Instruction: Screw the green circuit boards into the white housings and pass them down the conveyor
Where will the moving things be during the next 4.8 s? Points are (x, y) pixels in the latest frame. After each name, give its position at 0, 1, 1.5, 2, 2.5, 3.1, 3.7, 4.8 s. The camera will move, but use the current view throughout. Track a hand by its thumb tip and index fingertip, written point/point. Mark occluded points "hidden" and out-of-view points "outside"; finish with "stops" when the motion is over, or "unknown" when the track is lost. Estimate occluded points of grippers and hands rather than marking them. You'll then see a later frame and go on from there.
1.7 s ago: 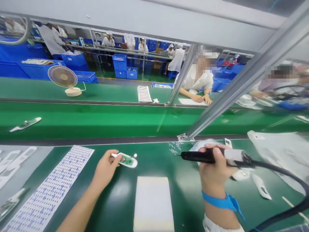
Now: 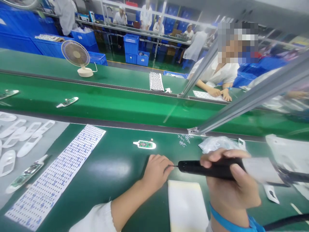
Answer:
black and silver electric screwdriver: (229, 169) (185, 151) (182, 148) (182, 147) (193, 136) (202, 126) (205, 127) (191, 128)
white housing with green circuit board: (145, 144) (157, 155) (155, 155) (155, 155) (161, 155) (164, 100) (180, 113) (180, 113)
white housing with green circuit board: (68, 102) (68, 102) (68, 102) (68, 102) (68, 102) (68, 102) (126, 102) (157, 148)
left hand: (172, 165)/(173, 167) (158, 158)/(158, 154) (159, 159)/(158, 155) (159, 159)/(157, 155) (156, 158)/(157, 155) (150, 106)/(149, 106) (119, 102)/(113, 106) (156, 147)/(155, 142)
right hand: (235, 165)/(227, 157) (178, 146)/(181, 144) (173, 142)/(179, 142) (175, 140)/(182, 141) unknown

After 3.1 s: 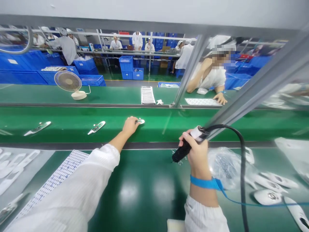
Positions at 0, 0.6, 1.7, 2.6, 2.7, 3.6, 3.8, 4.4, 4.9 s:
black and silver electric screwdriver: (189, 144) (192, 144) (166, 154) (177, 155) (174, 153) (161, 146) (161, 147) (162, 148) (162, 153)
white housing with green circuit board: (139, 121) (148, 139) stops
white housing with green circuit board: (97, 127) (104, 127) (149, 168) (148, 162) (148, 161) (154, 165) stops
left hand: (141, 122)/(139, 122) (108, 122)/(103, 127) (146, 170)/(145, 164) (154, 170)/(150, 162) (150, 168)/(146, 160) (148, 171)/(150, 164) (147, 171)/(150, 164) (148, 171)/(150, 163) (149, 169)/(150, 170)
right hand: (184, 133)/(186, 135) (186, 132)/(189, 134) (159, 148)/(161, 145) (171, 149)/(171, 146) (165, 148)/(167, 146) (152, 141)/(156, 142) (152, 141)/(156, 142) (153, 142)/(157, 142) (156, 148)/(157, 147)

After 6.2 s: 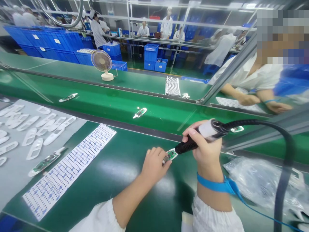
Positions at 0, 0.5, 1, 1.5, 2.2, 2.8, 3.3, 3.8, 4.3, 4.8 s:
black and silver electric screwdriver: (199, 136) (198, 135) (200, 137) (200, 136) (303, 156) (257, 142) (266, 145) (217, 137) (213, 136) (208, 134)
white housing with green circuit board: (169, 156) (170, 156) (173, 156) (174, 156) (166, 140) (171, 109) stops
white housing with green circuit board: (140, 113) (140, 113) (140, 113) (140, 113) (140, 113) (184, 118) (195, 127) (177, 151) (175, 150) (174, 150)
left hand: (168, 160)/(167, 158) (168, 162)/(167, 159) (168, 161)/(168, 158) (168, 161)/(168, 158) (157, 141)/(157, 139) (172, 118)/(167, 114) (176, 134)/(175, 131) (173, 155)/(172, 153) (175, 155)/(174, 157) (172, 158)/(170, 152)
right hand: (188, 129)/(192, 130) (185, 128)/(191, 130) (184, 135)/(191, 132) (184, 133)/(191, 132) (290, 143)/(291, 140) (243, 131)/(249, 133) (254, 133)/(260, 135) (214, 133)/(214, 132) (205, 136)/(207, 133) (193, 133)/(199, 130)

